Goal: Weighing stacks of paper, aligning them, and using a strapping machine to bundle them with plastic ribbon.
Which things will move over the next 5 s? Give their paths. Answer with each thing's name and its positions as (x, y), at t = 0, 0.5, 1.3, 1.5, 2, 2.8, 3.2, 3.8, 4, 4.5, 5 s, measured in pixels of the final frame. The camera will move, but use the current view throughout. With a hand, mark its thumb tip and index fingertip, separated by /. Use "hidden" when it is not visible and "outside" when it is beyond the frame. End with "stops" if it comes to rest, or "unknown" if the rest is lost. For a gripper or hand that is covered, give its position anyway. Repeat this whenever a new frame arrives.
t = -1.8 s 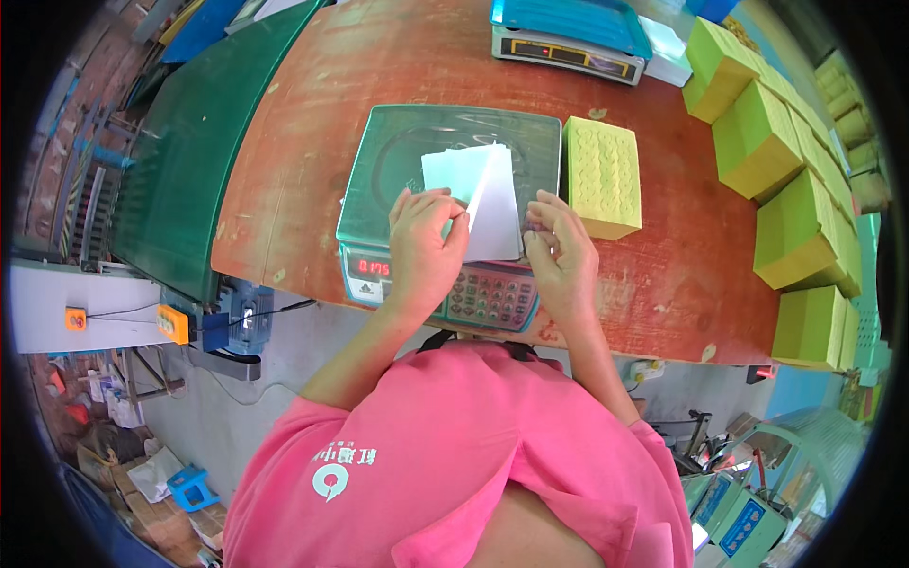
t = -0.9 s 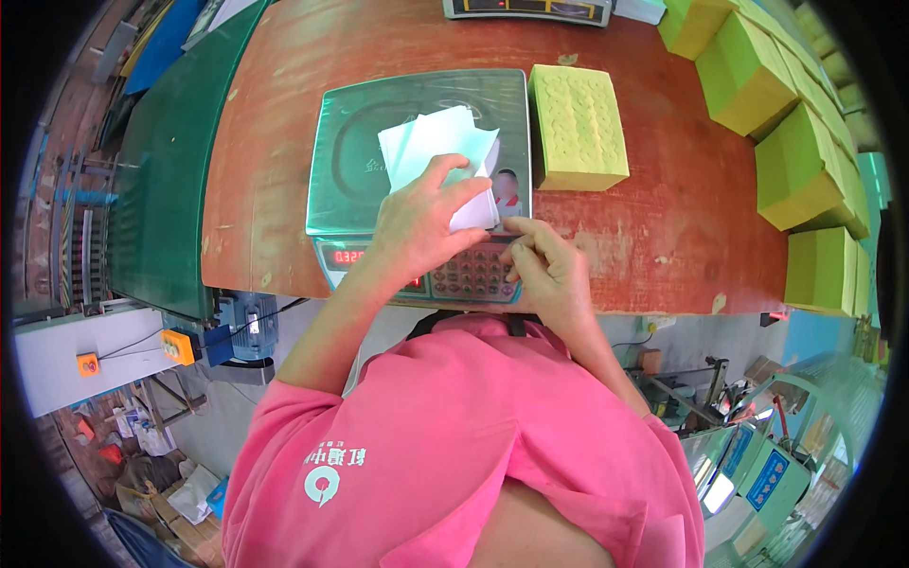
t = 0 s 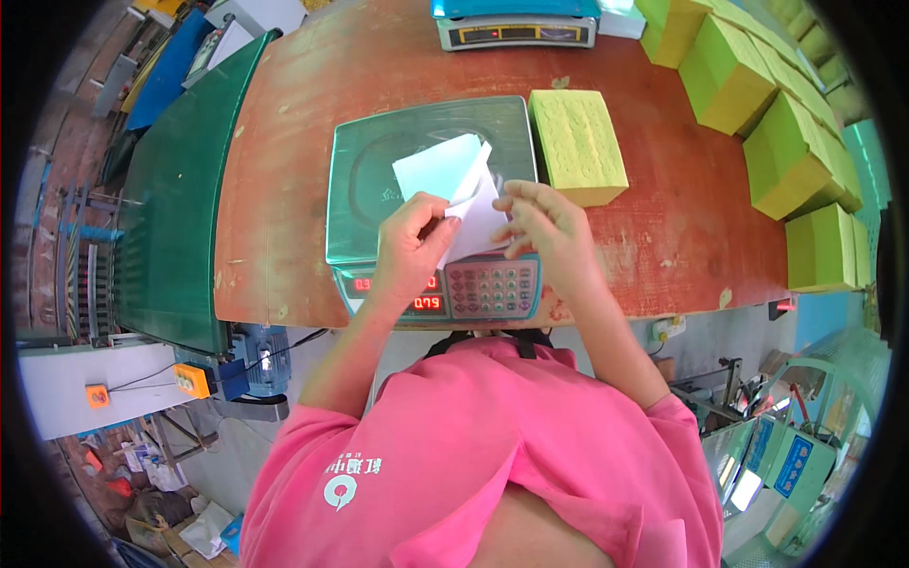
white paper sheet: (452, 173) (447, 189) (658, 269) (639, 278) (805, 130) (788, 122) (786, 118) (792, 124) (789, 132) (795, 233) (777, 300)
white paper sheet: (480, 219) (521, 176) (747, 255) (742, 285) (751, 290) (760, 277) (761, 278) (789, 248) (785, 220) (761, 314) (733, 341)
tall stack of yellow paper: (785, 156) (785, 156) (785, 156) (785, 156) (785, 156) (785, 156) (785, 156) (785, 156) (785, 161) (740, 239) (717, 293)
left hand: (451, 224)/(450, 219) (412, 218)/(389, 166) (640, 260)/(634, 259) (623, 266)/(617, 261) (788, 114)/(786, 113) (781, 116)/(769, 98) (779, 112)/(771, 95) (804, 100)/(799, 87) (799, 121)/(795, 111) (800, 206)/(802, 198) (788, 275)/(802, 262)
right hand: (518, 210)/(503, 194) (547, 195)/(551, 197) (737, 269)/(731, 271) (736, 291)/(736, 292) (747, 302)/(746, 300) (749, 283)/(746, 283) (748, 283)/(745, 282) (774, 253)/(774, 249) (769, 225)/(770, 221) (748, 323)/(748, 313) (712, 342)/(711, 337)

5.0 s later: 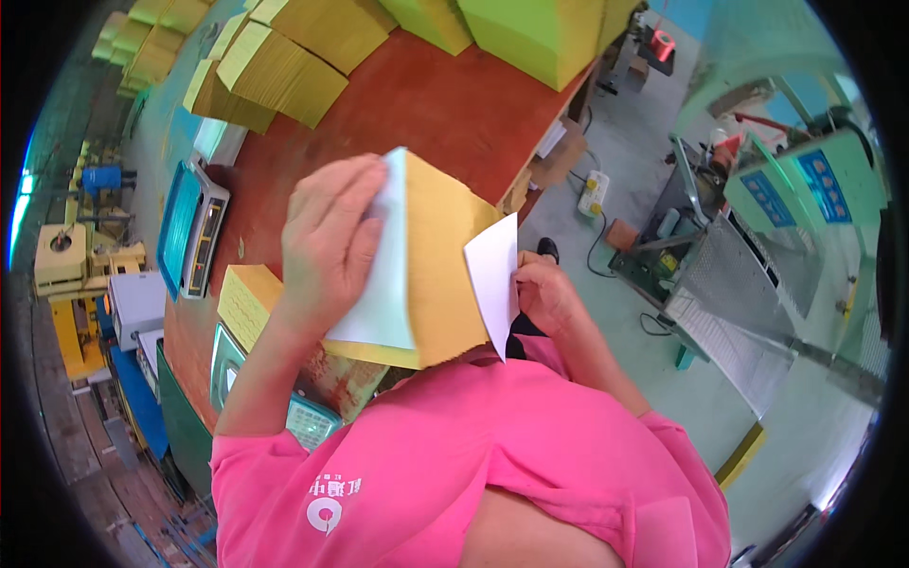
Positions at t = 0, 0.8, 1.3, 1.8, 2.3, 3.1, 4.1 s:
white paper sheet: (381, 270) (667, 313) hidden hidden hidden hidden hidden
white paper sheet: (494, 278) (746, 361) (765, 350) (756, 356) hidden hidden hidden
tall stack of yellow paper: (430, 260) (703, 319) (726, 327) (731, 332) (737, 336) (741, 328) (778, 328)
left hand: (376, 213)/(375, 168) (695, 295)/(697, 273) (710, 298)/(708, 282) (729, 288)/(725, 291) (726, 289)/(720, 291) (724, 287)/(720, 286) (786, 317)/(776, 299)
right hand: (514, 272)/(506, 270) (757, 366)/(755, 352) (763, 360)/(760, 351) (757, 358)/(764, 340) (779, 358)/(768, 350) (778, 359)/(779, 345) (801, 366)/(802, 361)

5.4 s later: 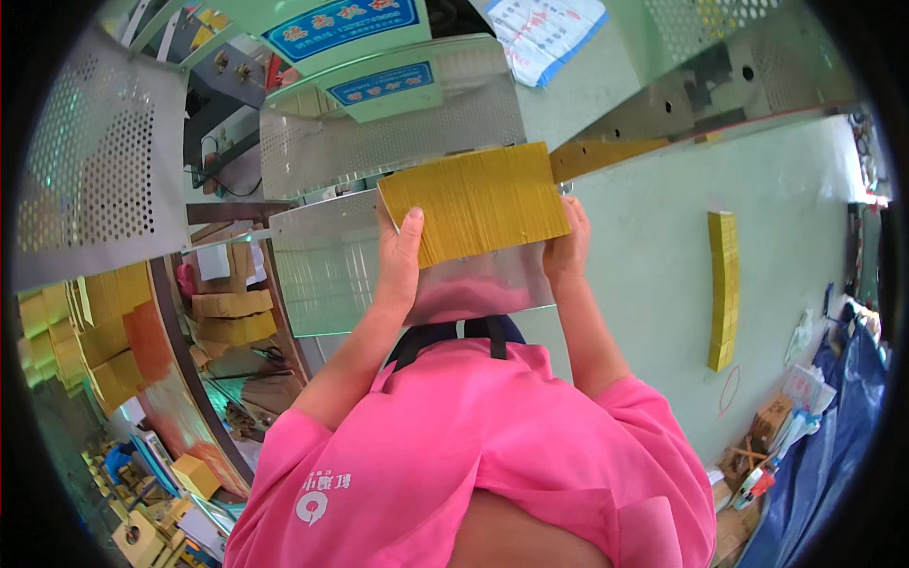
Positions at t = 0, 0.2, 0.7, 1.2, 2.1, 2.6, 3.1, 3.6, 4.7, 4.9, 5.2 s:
tall stack of yellow paper: (474, 203) (464, 206) (469, 191) (461, 192) (466, 193) (425, 239) (423, 240) (420, 241) (421, 164) stops
left hand: (416, 212)/(398, 186) (396, 216)/(390, 190) (396, 196)/(412, 182) (364, 189)/(398, 174) (383, 204)/(384, 185) (349, 236)/(365, 239) (336, 253)/(353, 241) (335, 258)/(355, 239) (355, 175)/(359, 154) (355, 178)/(360, 156) (359, 180)/(369, 163)
right hand: (560, 198)/(556, 206) (543, 205)/(534, 205) (547, 209)/(538, 207) (427, 212)/(431, 134) (542, 236)/(546, 205) (491, 225)/(499, 216) (508, 215)/(494, 208) (502, 213)/(491, 181) (493, 148)/(491, 122) (485, 149)/(484, 123) (486, 158)/(483, 127)

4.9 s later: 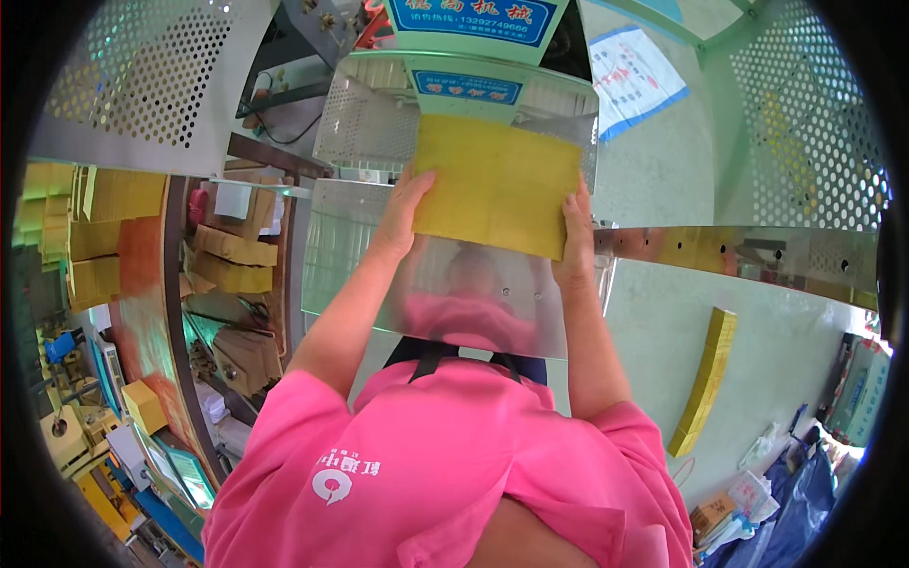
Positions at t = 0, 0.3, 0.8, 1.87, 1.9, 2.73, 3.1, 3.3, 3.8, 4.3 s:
tall stack of yellow paper: (496, 185) (496, 185) (506, 188) (454, 248) (451, 247) (451, 247) (451, 290) (531, 363) (650, 450) (723, 405)
left hand: (430, 175)/(437, 154) (432, 178)/(442, 164) (439, 176)/(450, 171) (382, 242)/(397, 231) (377, 246)/(390, 236) (362, 213)/(386, 214) (395, 251)/(411, 252) (504, 300)/(510, 302) (672, 410)/(665, 404) (746, 371)/(736, 373)
right hand: (567, 196)/(569, 168) (568, 205)/(568, 172) (564, 209)/(564, 180) (526, 265)/(534, 234) (525, 270)/(532, 243) (546, 244)/(542, 239) (522, 306)/(522, 293) (579, 389)/(578, 374) (658, 474)/(656, 460) (720, 428)/(716, 416)

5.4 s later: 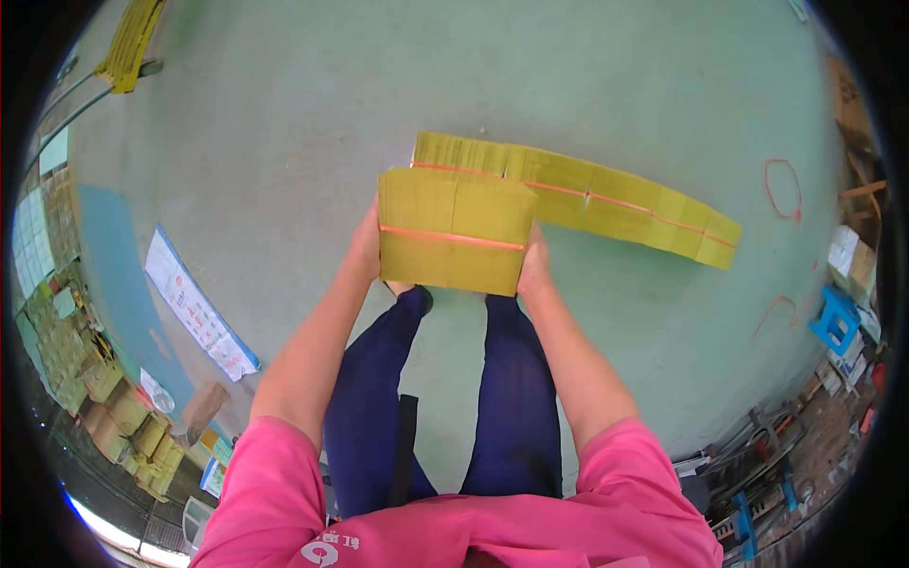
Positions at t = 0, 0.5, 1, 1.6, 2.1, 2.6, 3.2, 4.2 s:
tall stack of yellow paper: (454, 231) (453, 198) (456, 196) (465, 187) (465, 187) (465, 187) hidden hidden
left hand: (383, 196)/(406, 198) (395, 161)/(416, 168) (394, 155)/(416, 170) (398, 161)/(410, 167) (335, 427)/(339, 426) (560, 480)/(573, 469) (590, 513)/(594, 506) (512, 547)/(515, 541)
right hand: (526, 214)/(507, 207) (519, 187)/(505, 187) (520, 185)/(506, 183) (543, 219)/(546, 215) (470, 450)/(466, 427) (517, 401)/(504, 392) (461, 507)/(461, 498) (432, 523)/(433, 519)

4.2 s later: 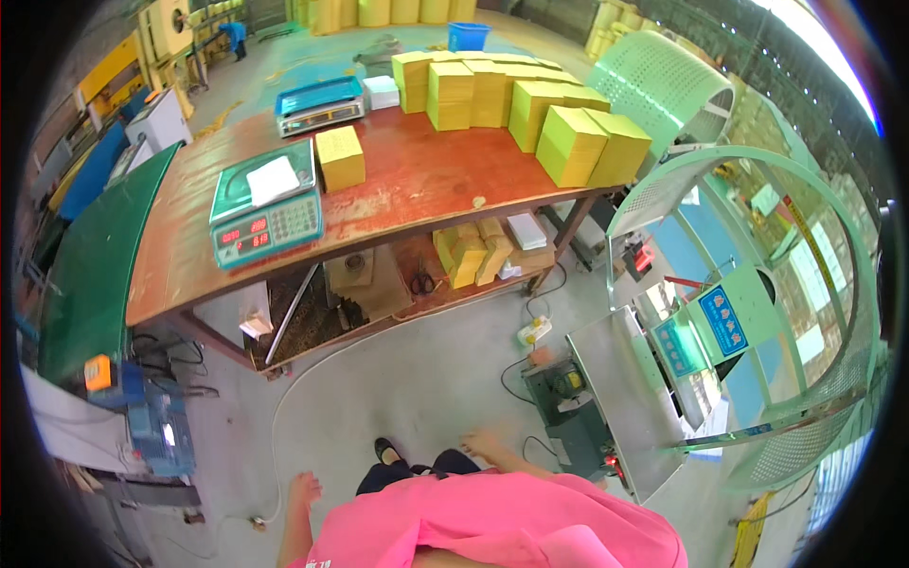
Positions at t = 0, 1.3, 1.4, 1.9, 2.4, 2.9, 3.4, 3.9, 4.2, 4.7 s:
white paper sheet: (273, 180) (276, 169) (275, 170) (272, 160) (278, 166) (279, 160) (278, 160) (278, 162) (272, 164) (265, 172)
left hand: (317, 471)/(318, 472) (279, 190)/(277, 188) (276, 190)/(274, 191) (265, 174)/(269, 170) (289, 185)/(286, 176) (295, 196)/(292, 177) (294, 195)/(290, 179) (284, 191)/(283, 182) (277, 182)/(280, 183) (270, 171)/(275, 178)
right hand: (476, 441)/(475, 440) (311, 186)/(304, 187) (306, 177)/(302, 177) (283, 179)/(278, 175) (317, 194)/(315, 190) (320, 188)/(316, 183) (322, 187)/(319, 184) (313, 176)/(311, 173) (300, 166)/(300, 165) (289, 165)/(288, 164)

